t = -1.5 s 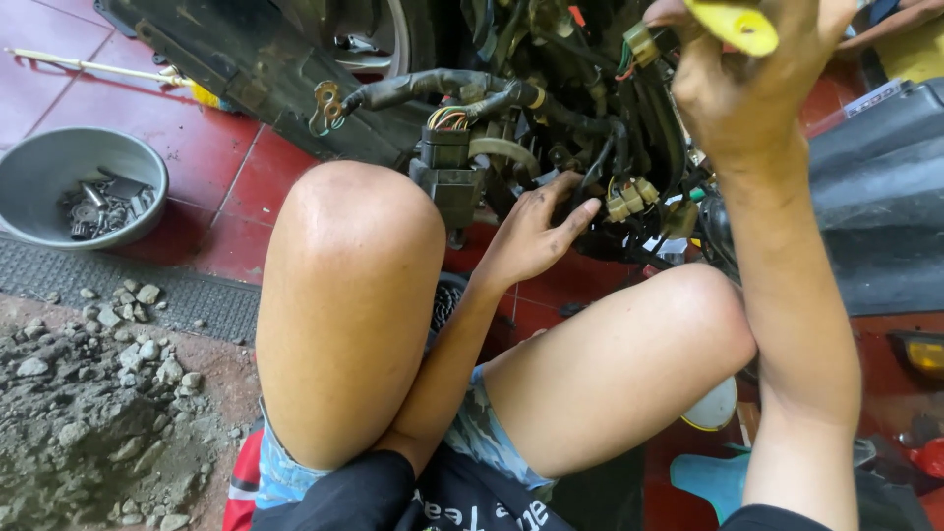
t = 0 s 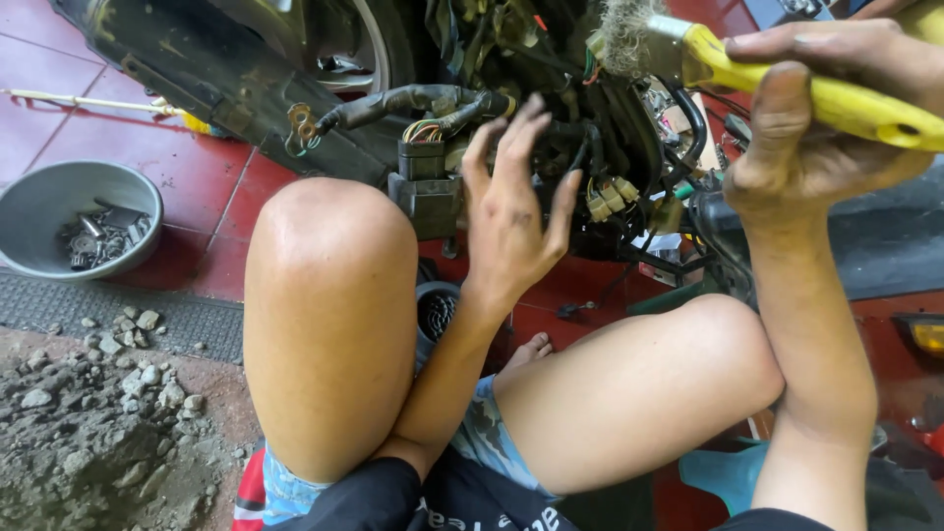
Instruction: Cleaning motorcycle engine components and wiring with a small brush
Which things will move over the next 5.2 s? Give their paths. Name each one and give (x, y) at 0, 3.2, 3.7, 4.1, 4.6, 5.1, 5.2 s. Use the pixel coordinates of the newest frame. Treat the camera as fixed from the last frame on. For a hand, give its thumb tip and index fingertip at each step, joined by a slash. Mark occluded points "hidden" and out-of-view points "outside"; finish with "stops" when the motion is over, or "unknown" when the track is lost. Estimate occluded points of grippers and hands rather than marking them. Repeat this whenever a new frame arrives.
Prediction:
small yellow-handled brush: (767, 77) (688, 140) (719, 75) (669, 97) (629, 150) (646, 181) (661, 183)
left hand: (570, 176)/(539, 119) (629, 18)/outside (472, 216)/(465, 197) unknown
right hand: (786, 58)/(830, 42) (780, 120)/(739, 147) (690, 82)/(694, 68) (654, 117)/(643, 74) (631, 177)/(611, 138) (632, 205)/(625, 161) (651, 213)/(637, 166)

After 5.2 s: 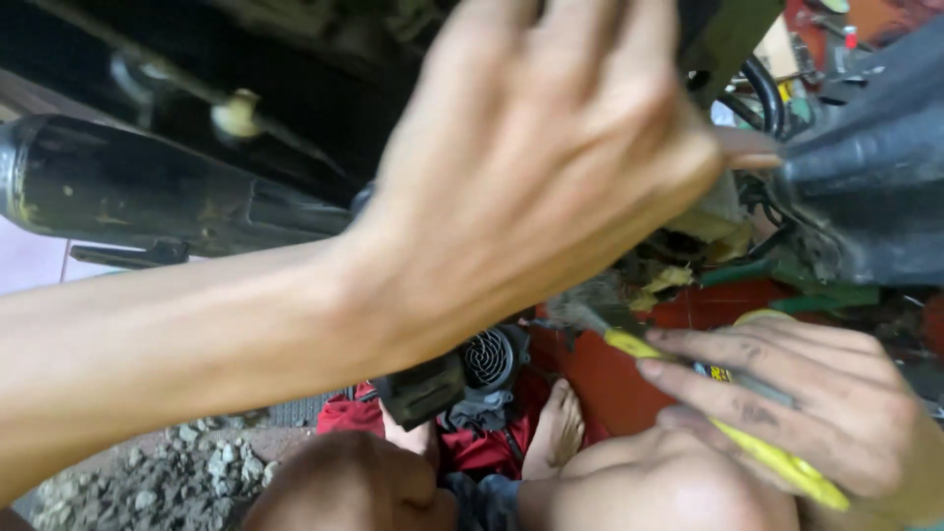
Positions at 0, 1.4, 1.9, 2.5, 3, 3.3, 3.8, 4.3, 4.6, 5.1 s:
small yellow-handled brush: (690, 391) (785, 416) (748, 413) (708, 354) (718, 342) (689, 316) (768, 367) (735, 357) (708, 374) (696, 395)
left hand: (713, 107)/(569, 133) (730, 206)/(711, 195) (552, 320)/(523, 295) (513, 261)/(501, 271) (516, 292)/(522, 266) (513, 286)/(531, 249) (509, 280)/(520, 267) (514, 284)/(518, 279) (557, 323)/(555, 269) (556, 344)/(523, 355)
right hand: (679, 433)/(654, 369) (774, 457)/(742, 391) (721, 424)/(725, 408) (679, 356)/(683, 340) (704, 376)/(699, 340) (721, 372)/(713, 333) (716, 378)/(700, 333) (694, 365)/(686, 332) (672, 369)/(661, 347) (655, 401)/(642, 382)

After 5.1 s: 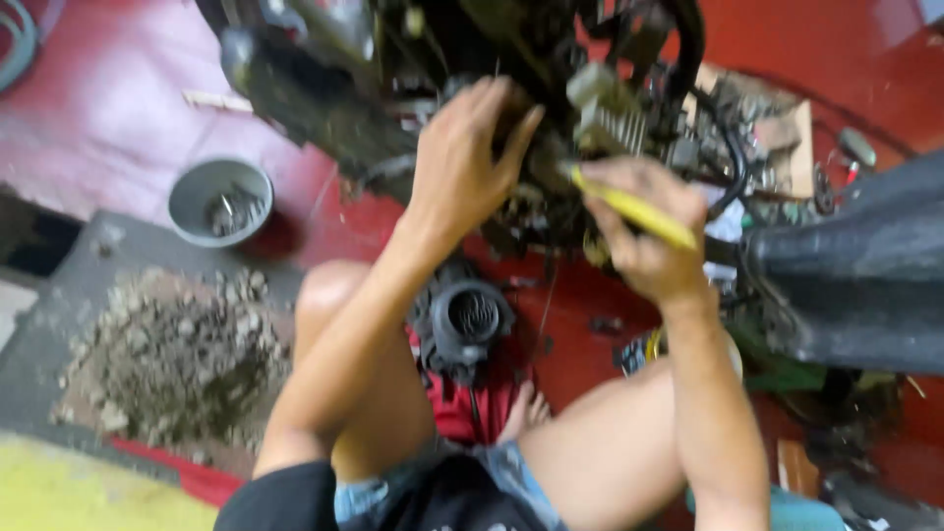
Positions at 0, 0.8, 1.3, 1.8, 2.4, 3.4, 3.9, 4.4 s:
small yellow-handled brush: (612, 196) (592, 185) (592, 191) (586, 195) (665, 200) (634, 198) (685, 196) (673, 209)
left hand: (535, 115)/(514, 116) (514, 164)/(515, 120) (534, 197)/(533, 115) (542, 200)/(541, 119) (541, 202)/(539, 140) (578, 185)/(568, 147) (566, 209)/(571, 149) (563, 205)/(579, 136)
right hand: (585, 198)/(581, 174) (577, 188)/(575, 158) (573, 180)/(569, 170) (570, 189)/(563, 174) (642, 187)/(641, 188) (618, 197)/(619, 188) (664, 191)/(662, 187) (655, 214)/(655, 203)

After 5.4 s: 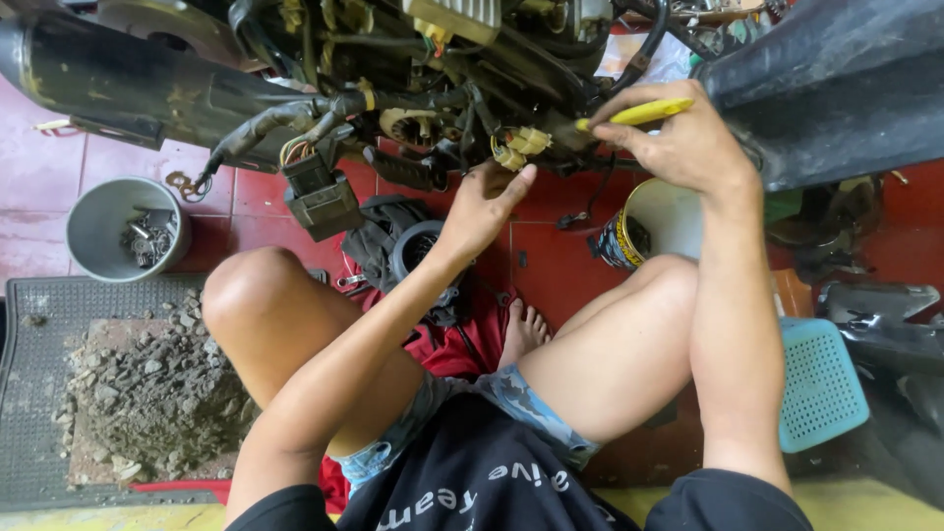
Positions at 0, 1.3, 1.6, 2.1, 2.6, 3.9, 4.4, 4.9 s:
small yellow-handled brush: (617, 118) (602, 105) (616, 105) (622, 105) (607, 125) (591, 112) (590, 112) (596, 105)
left hand: (529, 174)/(520, 181) (541, 180)/(506, 145) (538, 190)/(513, 166) (519, 209)/(484, 197) (522, 204)/(514, 178) (545, 204)/(497, 177) (549, 206)/(497, 179) (515, 158)/(497, 168)
right hand: (604, 137)/(596, 119) (588, 126)/(582, 111) (592, 125)/(588, 99) (604, 123)/(601, 99) (597, 141)/(586, 120) (570, 127)/(572, 117) (564, 124)/(563, 114) (581, 126)/(581, 118)

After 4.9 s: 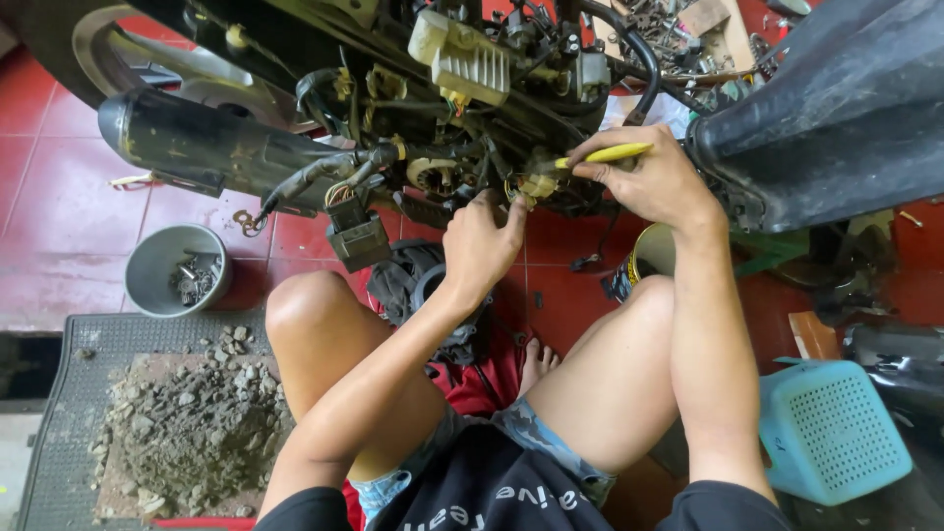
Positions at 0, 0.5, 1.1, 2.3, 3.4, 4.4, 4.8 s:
small yellow-handled brush: (587, 158) (573, 160) (593, 149) (608, 149) (597, 158) (568, 150) (575, 153)
left hand: (520, 204)/(505, 214) (513, 188)/(496, 205) (510, 189)/(495, 199) (509, 189)/(487, 196) (509, 189)/(489, 203) stops
right hand: (575, 175)/(575, 168) (552, 173)/(551, 169) (582, 165)/(577, 152) (601, 178)/(598, 166) (586, 176)/(580, 165) (555, 160)/(553, 157) (560, 166)/(566, 158)

